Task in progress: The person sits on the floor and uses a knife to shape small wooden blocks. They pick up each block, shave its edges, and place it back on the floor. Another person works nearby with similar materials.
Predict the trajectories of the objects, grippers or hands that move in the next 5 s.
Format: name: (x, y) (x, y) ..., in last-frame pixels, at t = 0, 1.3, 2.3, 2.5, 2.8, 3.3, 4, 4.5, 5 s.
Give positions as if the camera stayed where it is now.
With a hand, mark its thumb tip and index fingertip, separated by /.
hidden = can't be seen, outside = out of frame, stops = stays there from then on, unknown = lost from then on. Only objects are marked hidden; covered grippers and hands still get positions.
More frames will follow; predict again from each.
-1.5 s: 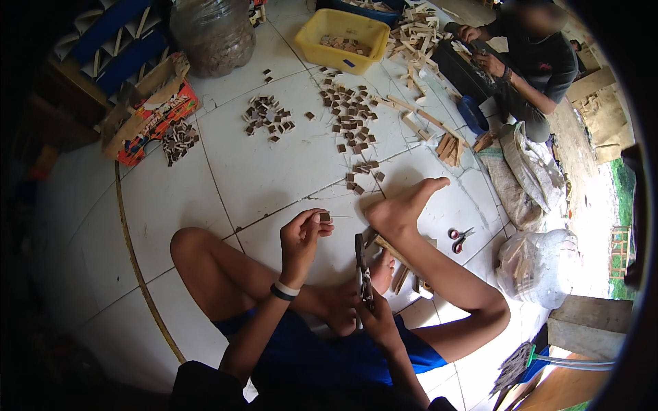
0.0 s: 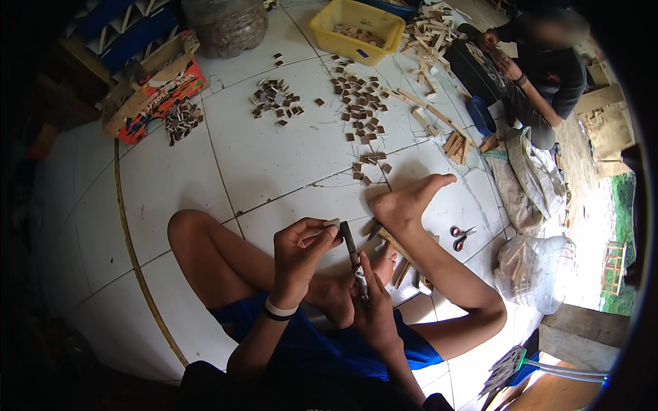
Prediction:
pliers with white patterned handles: (358, 269) (356, 269) (348, 271) (345, 272) (341, 272) (338, 266) (349, 273) stops
small brown wooden block with wire: (332, 223) (324, 226) (320, 228) (317, 229) (314, 230) (312, 231) stops
left hand: (333, 229)/(335, 227) (328, 228)/(326, 231) (328, 237)/(324, 212) (321, 236)/(317, 214) (318, 234)/(313, 213) (315, 235)/(311, 215) (311, 232)/(313, 219) (314, 231)/(315, 219) (323, 235)/(316, 209)
right hand: (352, 294)/(363, 255) (350, 295)/(362, 256) (340, 304)/(345, 272) (337, 306)/(342, 269) (333, 306)/(339, 269) (334, 297)/(349, 255) (351, 302)/(355, 263) stops

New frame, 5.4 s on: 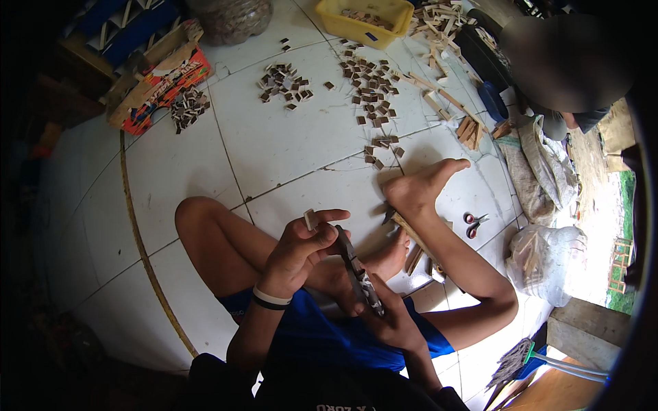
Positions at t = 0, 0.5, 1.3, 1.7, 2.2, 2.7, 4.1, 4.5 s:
small brown wooden block with wire: (309, 220) (317, 213) (308, 208) (332, 219) (336, 222) (337, 223) (330, 225) (322, 206)
left hand: (333, 231)/(342, 211) (306, 210)/(326, 196) (309, 209)/(318, 196) (338, 232)/(340, 206) (342, 234)/(343, 207) (343, 235)/(345, 207) (336, 234)/(341, 214) (332, 214)/(323, 187)
right hand: (355, 308)/(352, 272) (351, 310)/(344, 291) (358, 306)/(354, 276) (357, 302)/(354, 271) (355, 301)/(352, 276) (356, 302)/(353, 276) (360, 289)/(372, 280) (360, 306)/(374, 277)

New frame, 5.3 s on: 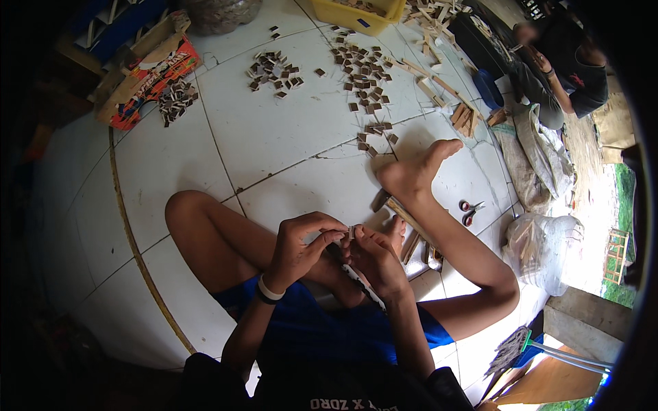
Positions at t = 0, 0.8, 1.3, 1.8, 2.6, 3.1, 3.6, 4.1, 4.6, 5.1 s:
wooden-handled hammer: (407, 219) (407, 219) (407, 219) (407, 219) (417, 229) (374, 192) (336, 184) (333, 180) (349, 187) (396, 224)
small brown wooden block with wire: (350, 232) (354, 245) (364, 244) (322, 200) (307, 156) (311, 156) (311, 159) (311, 158) (313, 159) hidden
left hand: (339, 238)/(343, 226) (346, 242)/(342, 247) (357, 241)/(354, 242) (319, 193)/(315, 205) (300, 150)/(301, 157) (307, 151)/(304, 159) (307, 152)/(304, 158) (307, 151)/(305, 158) (311, 152)/(309, 159) (281, 145)/(280, 143)
right hand: (360, 229)/(346, 238) (366, 242)/(353, 262) (375, 239)/(357, 258) (346, 245)/(358, 233) (418, 237)/(427, 217) (385, 222)/(381, 184) (351, 208)/(339, 171) (352, 206)/(337, 169) (365, 208)/(357, 172) (403, 234)/(404, 208)

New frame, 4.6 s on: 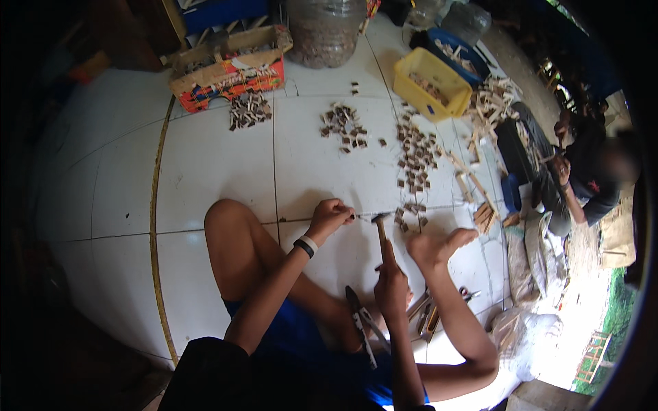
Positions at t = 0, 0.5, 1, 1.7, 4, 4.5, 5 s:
pliers with white patterned handles: (363, 320) (363, 320) (363, 320) (379, 308) (377, 284) (370, 284) (401, 289)
wooden-handled hammer: (387, 252) (414, 291) (432, 324) (436, 333) stops
small brown wooden block with wire: (404, 227) (404, 227) (404, 227) (383, 218) (363, 244) (358, 248) (358, 233)
left hand: (352, 209)/(349, 214) (328, 193)/(328, 191) (375, 228)/(378, 218) (383, 224)/(384, 210) (362, 251)/(366, 229) (353, 253)/(359, 234) (359, 240)/(361, 223)
right hand: (384, 272)/(389, 240) (409, 302)/(416, 281) (417, 317)/(427, 298) (368, 335)/(373, 323) (355, 322)/(380, 287) (359, 322)/(376, 284) (379, 321)/(400, 288)

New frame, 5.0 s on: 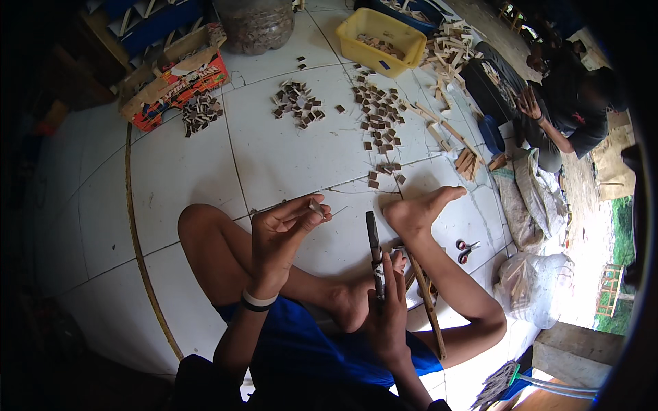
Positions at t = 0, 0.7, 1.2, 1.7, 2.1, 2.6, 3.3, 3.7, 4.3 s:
pliers with white patterned handles: (377, 259) (367, 272) (363, 273) (359, 272) (359, 273) (352, 276) (343, 280) (337, 283) (320, 301)
small brown wooden block with wire: (317, 209) (323, 223) (318, 223) (315, 222) (320, 221) (309, 225) (295, 226) (292, 229) (279, 250)
left hand: (321, 215)/(321, 196) (326, 230)/(330, 214) (322, 230)/(326, 215) (329, 232)/(329, 210) (332, 235)/(339, 216) (315, 243)/(335, 218) (303, 247)/(316, 232) (295, 249)/(309, 229) (291, 268)/(306, 254)
right hand: (370, 296)/(383, 257) (368, 306)/(376, 266) (368, 307)/(374, 268) (366, 307)/(371, 268) (360, 311)/(365, 270) (352, 314)/(356, 273) (345, 317)/(346, 274) (341, 322)/(340, 281) (333, 334)/(321, 300)

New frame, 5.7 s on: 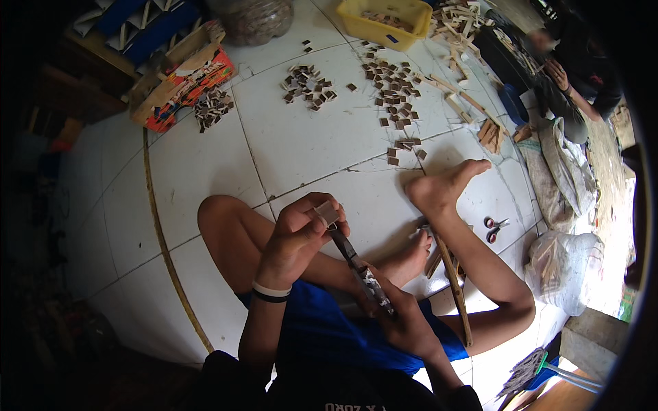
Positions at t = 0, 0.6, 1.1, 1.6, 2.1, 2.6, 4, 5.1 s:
pliers with white patterned handles: (360, 269) (360, 268) (358, 271) (357, 271) (377, 243) (406, 260) (392, 247) (384, 219)
small brown wooden block with wire: (327, 214) (333, 218) (332, 225) (333, 230) (340, 214) hidden hidden hidden
small brown wooden block with wire: (393, 161) (393, 161) (393, 161) (393, 161) (393, 161) (393, 161) (388, 165) (368, 171)
left hand: (316, 225)/(336, 205) (329, 231)/(336, 207) (327, 237)/(335, 213) (327, 242)/(337, 218) (338, 222)/(344, 210) (334, 131)/(333, 126) (388, 171)/(391, 157) (363, 177)/(357, 155)
right hand: (378, 307)/(365, 266) (354, 319)/(354, 273) (351, 325)/(350, 276) (342, 321)/(335, 306) (370, 276)/(381, 274) (396, 282)/(392, 281) (377, 269)/(377, 266) (374, 261)/(377, 243)

